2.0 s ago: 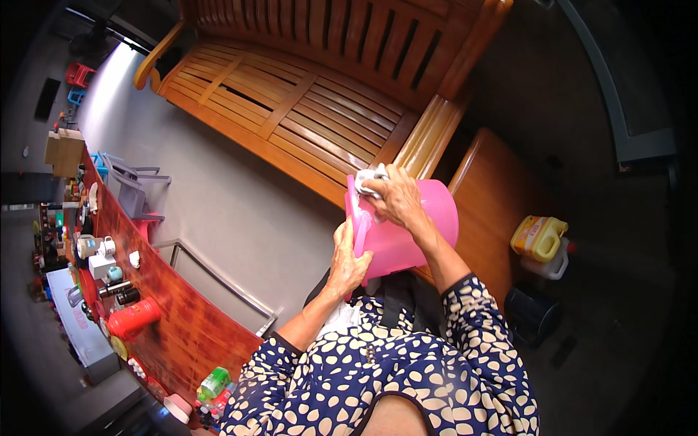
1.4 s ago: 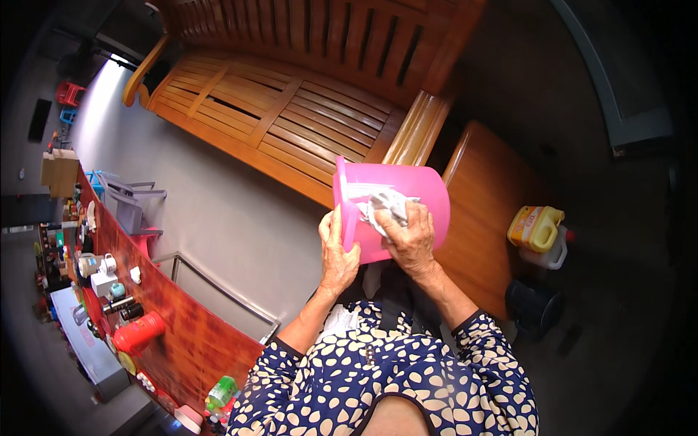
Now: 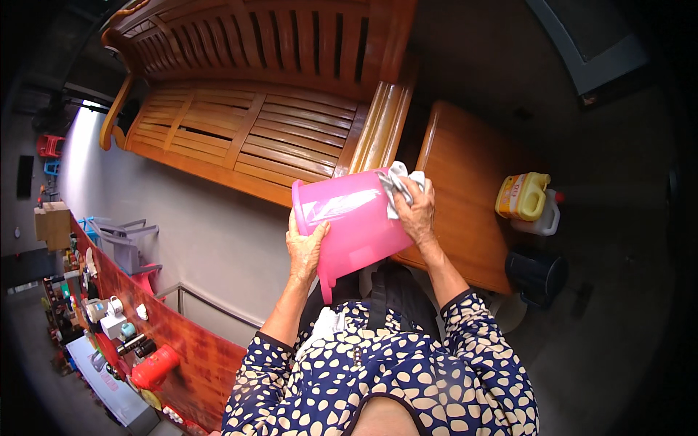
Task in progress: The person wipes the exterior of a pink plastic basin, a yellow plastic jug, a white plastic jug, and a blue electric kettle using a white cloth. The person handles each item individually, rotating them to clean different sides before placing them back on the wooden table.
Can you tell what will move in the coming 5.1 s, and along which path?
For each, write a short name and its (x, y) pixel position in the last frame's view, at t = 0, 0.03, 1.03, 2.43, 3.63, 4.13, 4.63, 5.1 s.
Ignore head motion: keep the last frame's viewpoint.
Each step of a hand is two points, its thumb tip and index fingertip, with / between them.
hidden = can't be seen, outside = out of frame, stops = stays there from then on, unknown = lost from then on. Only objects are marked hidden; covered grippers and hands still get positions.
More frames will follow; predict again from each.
pink plastic bucket with lid: (351, 227) (350, 228) (353, 208) (359, 206) (356, 210) (358, 191) (365, 208) (366, 201)
white cloth: (401, 185) (399, 184) (382, 167) (351, 156) (341, 150) (359, 202) (349, 142) (348, 204)
left hand: (329, 224)/(301, 203) (329, 225)/(300, 204) (333, 220)/(301, 196) (348, 230)/(314, 200) (349, 233)/(327, 210) (354, 225)/(334, 196) (373, 237)/(348, 208) (356, 240)/(337, 209)
right hand: (397, 194)/(399, 179) (397, 189)/(399, 176) (385, 172)/(385, 158) (356, 172)/(351, 159) (344, 155)/(338, 150) (355, 220)/(353, 202) (349, 139)/(343, 136) (343, 220)/(345, 197)

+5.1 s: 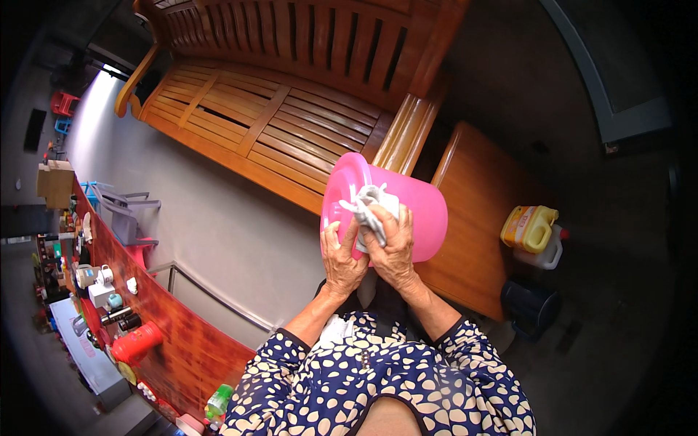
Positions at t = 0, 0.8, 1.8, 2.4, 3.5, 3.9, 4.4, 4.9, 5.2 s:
pink plastic bucket with lid: (386, 209) (367, 225) (277, 267) (279, 261) (361, 223) (375, 230) (337, 209) (315, 224) (315, 223)
white cloth: (372, 210) (387, 181) (248, 253) (239, 238) (376, 157) (383, 159) (446, 150) (370, 166) (359, 221)
left hand: (370, 245)/(358, 213) (378, 234)/(357, 205) (304, 291)/(267, 288) (305, 293)/(269, 290) (331, 277)/(311, 249) (320, 274)/(304, 239) (266, 231)/(264, 214) (257, 236)/(258, 220) (257, 244)/(260, 229)
right hand: (364, 225)/(371, 203) (384, 189)/(380, 175) (264, 258)/(242, 250) (256, 248)/(237, 236) (372, 160)/(367, 159) (377, 154)/(364, 148) (446, 145)/(438, 129) (376, 197)/(366, 168) (368, 251)/(351, 237)

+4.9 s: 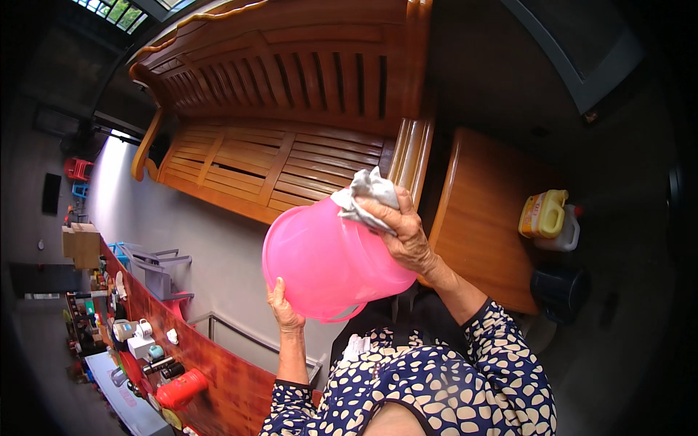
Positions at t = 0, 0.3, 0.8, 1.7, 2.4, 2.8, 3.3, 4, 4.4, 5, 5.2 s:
pink plastic bucket with lid: (333, 259) (333, 259) (343, 271) (358, 264) (338, 251) (344, 255) (330, 244) (330, 241) (335, 241) (323, 225) (317, 217)
white cloth: (366, 198) (364, 251) (355, 236) (388, 206) (395, 263) (361, 194) (397, 270) (375, 249) (410, 197) (399, 216) (397, 222)
left hand: (280, 278)/(279, 264) (282, 285)/(283, 271) (291, 286)/(291, 270) (295, 289)/(301, 274) (275, 284)/(284, 271) (284, 278)/(292, 265) (274, 272)/(274, 260) (277, 268)/(279, 255) (273, 270)/(282, 258) (272, 258)/(269, 249) (276, 255)/(269, 249)
right hand: (378, 225)/(361, 202) (378, 277)/(357, 267) (359, 270)/(347, 256) (391, 223)/(386, 191) (401, 276)/(403, 265) (363, 224)/(359, 187) (407, 275)/(389, 256) (378, 280)/(366, 271) (417, 210)/(413, 190) (401, 216)/(400, 200) (391, 226)/(397, 208)

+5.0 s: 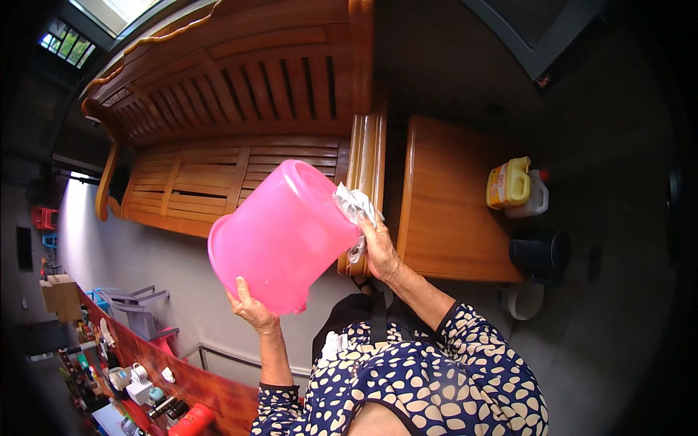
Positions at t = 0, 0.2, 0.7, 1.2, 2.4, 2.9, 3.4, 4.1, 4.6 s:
pink plastic bucket with lid: (284, 235) (276, 228) (264, 208) (287, 183) (295, 169) (301, 162) stops
white cloth: (357, 213) (356, 218) (398, 242) (406, 271) (414, 209) (406, 197) (401, 187) (420, 135) (409, 190)
left hand: (237, 279)/(234, 270) (241, 275)/(233, 270) (255, 234)/(230, 222) (309, 205)/(307, 180) (313, 203)/(316, 176) (402, 240)/(390, 218) (400, 237)/(389, 241) stops
right hand: (359, 211)/(355, 196) (350, 223)/(354, 204) (406, 234)/(399, 224) (420, 264)/(421, 260) (405, 236)/(406, 214) (409, 217)/(398, 203) (404, 202)/(396, 190) (417, 151)/(413, 133) (407, 207)/(402, 189)

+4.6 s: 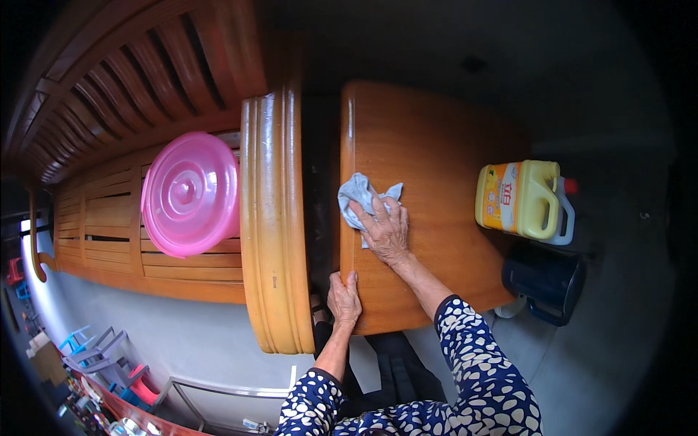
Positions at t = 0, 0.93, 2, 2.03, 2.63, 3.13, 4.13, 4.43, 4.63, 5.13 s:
white cloth: (363, 202) (404, 145) (407, 239) (412, 226) (409, 213) (351, 298) (380, 303) (410, 226) (417, 180) (471, 118)
left hand: (352, 272)/(344, 275) (343, 284)/(331, 284) (339, 273)/(330, 278) (338, 273)/(330, 279) (345, 279)/(328, 269) (323, 302)/(338, 290) (367, 316)/(330, 298) (368, 288)/(349, 265) (373, 266)/(355, 240) (381, 266)/(363, 241)
right hand: (362, 226)/(353, 205) (402, 163)/(396, 142) (407, 258)/(400, 238) (410, 248)/(403, 227) (401, 234)/(398, 213) (359, 315)/(344, 310) (385, 321)/(375, 312) (403, 243)/(400, 227) (407, 195)/(409, 174) (466, 114)/(474, 107)

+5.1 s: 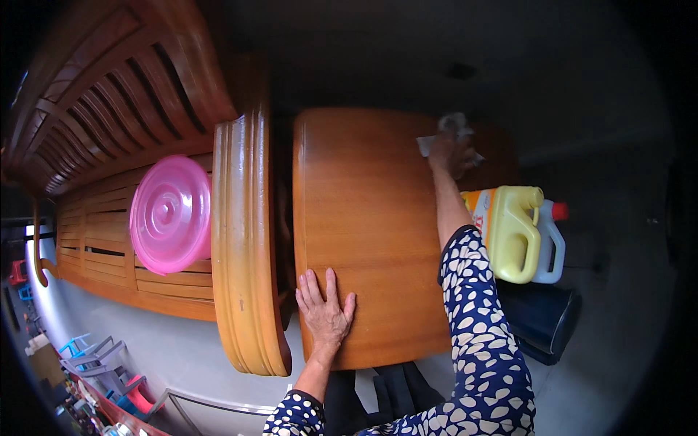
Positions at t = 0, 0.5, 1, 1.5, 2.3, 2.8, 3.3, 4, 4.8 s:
white cloth: (449, 137) (380, 113) (336, 190) (405, 168) (346, 152) (310, 142) (311, 221) (348, 328) (399, 280)
left hand: (352, 295)/(330, 271) (354, 297)/(332, 273) (353, 292)/(332, 269) (353, 293)/(331, 269) (355, 298)/(333, 275) (356, 295)/(334, 272) (349, 321)/(319, 294) (326, 342)/(303, 315) (377, 312)/(373, 300)
right hand: (443, 133)/(453, 124) (368, 122)/(369, 106) (339, 215)/(327, 198) (397, 186)/(395, 163) (346, 174)/(332, 155) (300, 170)/(297, 157) (307, 250)/(297, 239) (333, 361)/(325, 354) (388, 300)/(382, 286)

